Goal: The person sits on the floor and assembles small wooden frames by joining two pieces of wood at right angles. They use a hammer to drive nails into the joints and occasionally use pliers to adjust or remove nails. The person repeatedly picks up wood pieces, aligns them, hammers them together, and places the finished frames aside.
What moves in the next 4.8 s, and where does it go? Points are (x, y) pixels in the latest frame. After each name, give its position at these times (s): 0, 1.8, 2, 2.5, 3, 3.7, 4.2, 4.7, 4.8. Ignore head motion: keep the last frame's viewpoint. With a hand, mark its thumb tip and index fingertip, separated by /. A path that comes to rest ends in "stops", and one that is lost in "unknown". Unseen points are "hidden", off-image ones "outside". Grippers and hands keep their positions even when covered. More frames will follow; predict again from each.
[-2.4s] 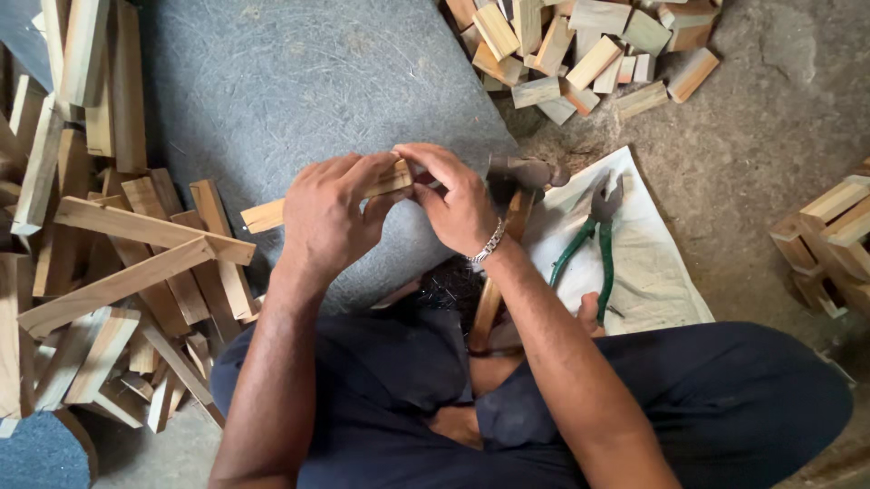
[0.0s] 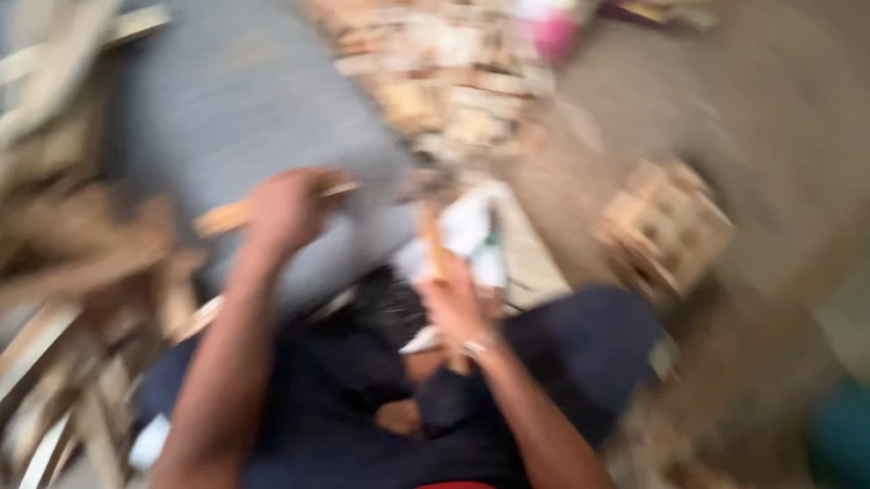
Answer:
hammer with wooden handle: (434, 247) (409, 242) (412, 251) (421, 236) (423, 244) (425, 254) stops
small rectangular wooden frame: (272, 206) (278, 206) (265, 219) (280, 219) (295, 220) (275, 278) (282, 279) (277, 272) (275, 271)
left hand: (327, 202)/(336, 185) (329, 218)/(322, 210) (323, 215)/(312, 201) unknown
right hand: (428, 282)/(426, 276) (393, 285)/(409, 260) (401, 286)/(407, 272) (408, 290)/(424, 254) (366, 246)/(357, 243) (345, 253)/(334, 212) (348, 249)/(329, 219) (340, 252)/(328, 221) (334, 251)/(327, 220)

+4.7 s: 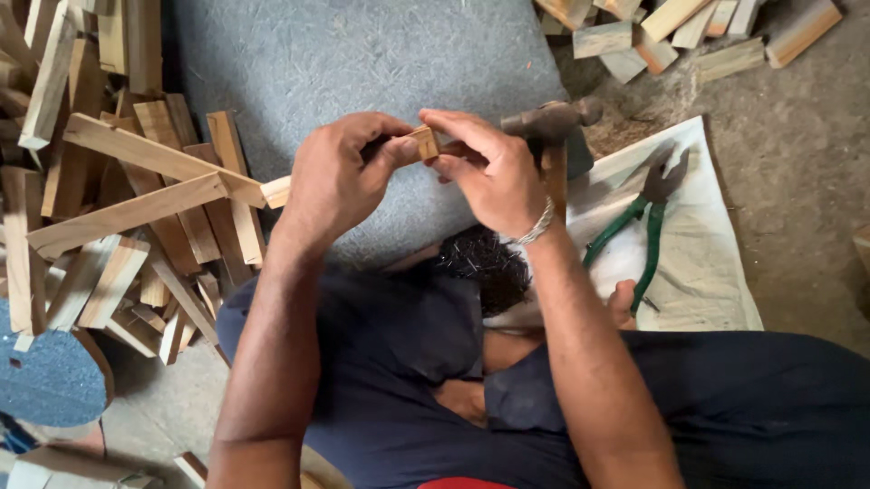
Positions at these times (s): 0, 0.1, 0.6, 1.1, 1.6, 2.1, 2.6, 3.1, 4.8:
hammer with wooden handle: (555, 187) (555, 187) (555, 187) (555, 187) (555, 187) (555, 187) (555, 187) (555, 187) (606, 302)
small rectangular wooden frame: (353, 167) (351, 165) (344, 166) (342, 155) (345, 161) (363, 155) (349, 136) (346, 147) (363, 148)
left hand: (413, 142)/(408, 129) (406, 140)/(403, 131) (402, 134)/(402, 125) (403, 124)/(405, 113) (402, 130)/(405, 116) (399, 136)/(399, 123) (404, 114)/(403, 98) (405, 117)/(411, 107) (400, 155)/(395, 144)
right hand: (437, 159)/(429, 114) (429, 156)/(426, 113) (426, 146)/(429, 113) (430, 138)/(425, 92) (437, 141)/(420, 97) (415, 146)/(413, 98) (431, 120)/(435, 103) (435, 137)/(431, 82) (492, 302)/(533, 283)

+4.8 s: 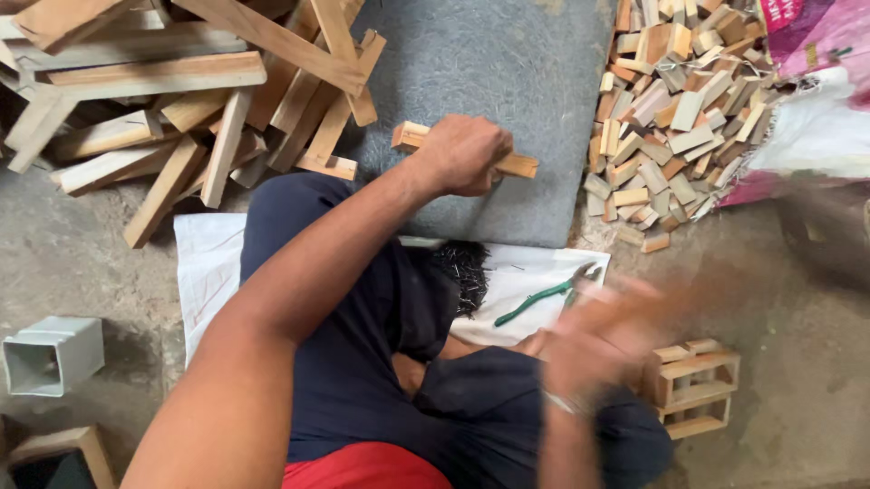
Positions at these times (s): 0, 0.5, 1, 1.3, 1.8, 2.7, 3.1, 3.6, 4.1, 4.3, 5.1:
hammer with wooden handle: (707, 292) (572, 255) (540, 261) (539, 261) (659, 277) (540, 268) stops
small rectangular wooden frame: (465, 151) (469, 161) (565, 212) (474, 172) (463, 158) (546, 231) (542, 261) (518, 258) (661, 324) (758, 404) (758, 398)
left hand: (491, 172)/(491, 163) (494, 180)/(495, 167) (536, 230)/(550, 192) (505, 194)/(513, 167) (489, 169)/(498, 163) (527, 227)/(546, 195) (538, 268)/(568, 238) (541, 252)/(574, 224) (509, 219)/(526, 192) (505, 204)/(512, 187) (501, 193)/(502, 175)
right hand: (598, 286)/(644, 280) (519, 283)/(534, 275) (504, 273)/(508, 276) (528, 273)/(525, 257) (582, 300)/(615, 284) (578, 305)/(626, 298) (559, 253)/(600, 223) (567, 240)/(599, 216) (722, 359)/(747, 349) (783, 467)/(778, 463) (782, 437)/(762, 436)

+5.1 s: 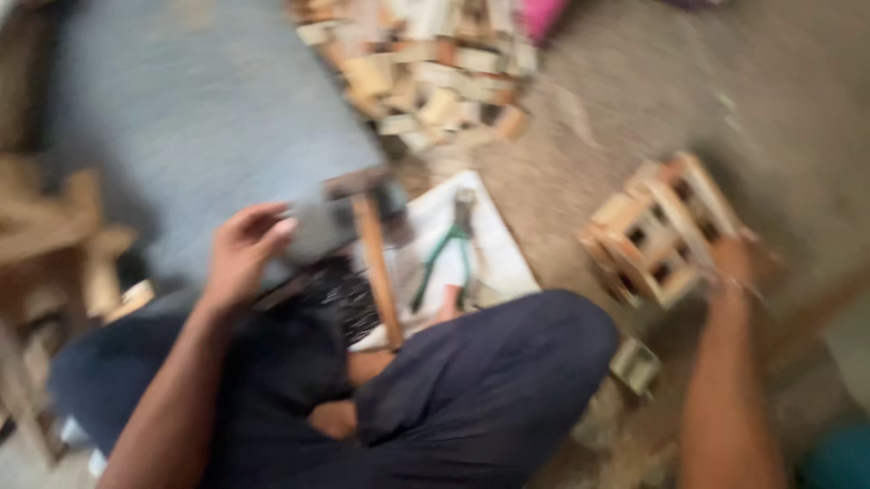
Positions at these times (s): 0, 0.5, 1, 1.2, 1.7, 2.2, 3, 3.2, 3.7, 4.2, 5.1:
hammer with wooden handle: (372, 251) (372, 251) (374, 241) (381, 239) (388, 243) (373, 231) stops
long pale wooden strip: hidden hidden hidden hidden (174, 152) (272, 165) (281, 148) (274, 157) (253, 127) (237, 158) (220, 147)
small pale wooden block: hidden hidden hidden hidden hidden hidden (416, 140) (403, 156) (345, 154) (314, 143) (291, 137)
long brown wooden strip: (41, 238) (41, 238) (41, 238) (42, 242) (23, 225) stops
left hand: (294, 222)/(292, 205) (108, 169)/(92, 144) (59, 147)/(49, 131) outside (113, 198)/(73, 177) (260, 187)/(236, 163) (280, 164)/(278, 137) (288, 177)/(277, 145) (249, 135)/(263, 114) (267, 153)/(252, 133) (286, 140)/(270, 116)
right hand: (736, 232)/(723, 242) (492, 253)/(498, 229) (381, 273)/(407, 231) (387, 274)/(411, 231) (402, 274)/(419, 237) (442, 163)/(450, 152) (420, 159)/(416, 130) (404, 167)/(403, 134) (334, 156)/(339, 140) (313, 142)/(302, 118) (304, 134)/(284, 107)

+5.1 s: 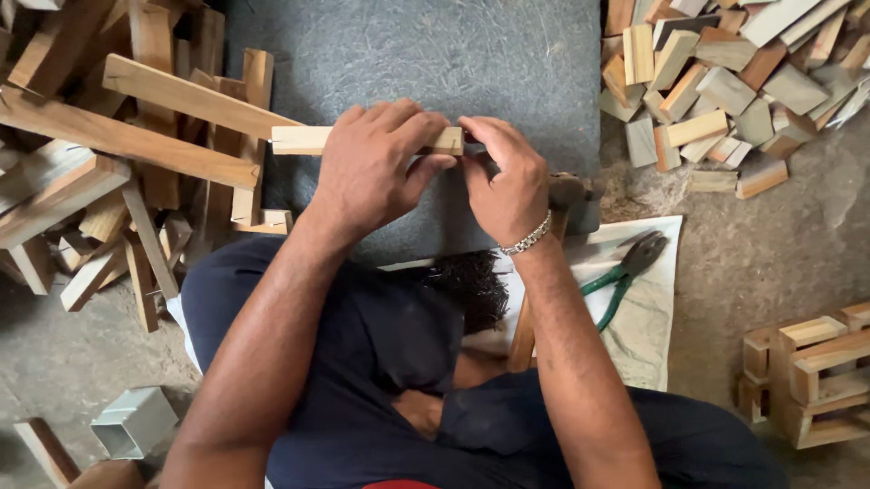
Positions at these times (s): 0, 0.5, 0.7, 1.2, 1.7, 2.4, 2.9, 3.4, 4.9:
hammer with wooden handle: (525, 319) (525, 319) (525, 319) (525, 319) (525, 319) (535, 261) (796, 342) (591, 250) (783, 451)
long pale wooden strip: (368, 141) (371, 149) (369, 149) (369, 152) (368, 152) (369, 156) (377, 156) (388, 153) (381, 159)
left hand: (448, 163)/(443, 128) (450, 169)/(448, 126) (450, 167)/(445, 129) (451, 167)/(441, 130) (445, 165)/(448, 130) (441, 169)/(435, 150) (447, 164)/(434, 158) stops
right hand: (469, 154)/(464, 117) (469, 154)/(462, 120) (469, 157)/(462, 121) (465, 159)/(458, 123) (522, 239)/(571, 212) (498, 323)/(520, 303) (556, 344)/(602, 300) (517, 308)/(543, 291) (594, 403)/(751, 391)

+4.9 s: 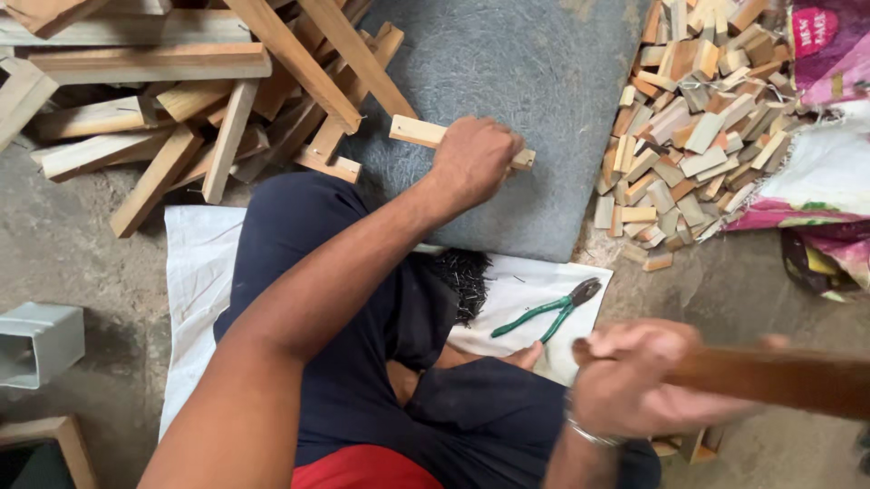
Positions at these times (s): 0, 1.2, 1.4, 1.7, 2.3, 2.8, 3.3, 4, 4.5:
hammer with wooden handle: (768, 376) (583, 288) stops
long pale wooden strip: (462, 144) (540, 180) (538, 211) (551, 180) (554, 157) (526, 169) (517, 161) (507, 150) (493, 129)
small yellowish wooden block: hidden (687, 212) (687, 212) (687, 220) (686, 237) (588, 200) (576, 177) (541, 181) (556, 171)
long brown wooden strip: (292, 57) (292, 57) (292, 57) (292, 57) (292, 57) (292, 57) (292, 57) (277, 35) (322, 25)
long tan wooden strip: (356, 54) (356, 54) (356, 54) (356, 54) (356, 54) (356, 54) (356, 54) (339, 49) (384, 67)
left hand: (510, 165)/(507, 159) (534, 166)/(499, 97) (523, 225)/(564, 159) (552, 200)/(566, 171) (567, 185)/(566, 143) (543, 196)/(559, 161) (524, 182)/(546, 156) (394, 107)/(390, 90) (512, 186)/(550, 131)
right hand: (661, 343)/(747, 349) (563, 237)/(574, 215) (571, 242)/(570, 220) (646, 233)/(655, 211) (672, 252)/(695, 230) (576, 204)/(592, 179) (562, 195)/(575, 164) (543, 178)/(559, 155) (537, 177)/(553, 151)

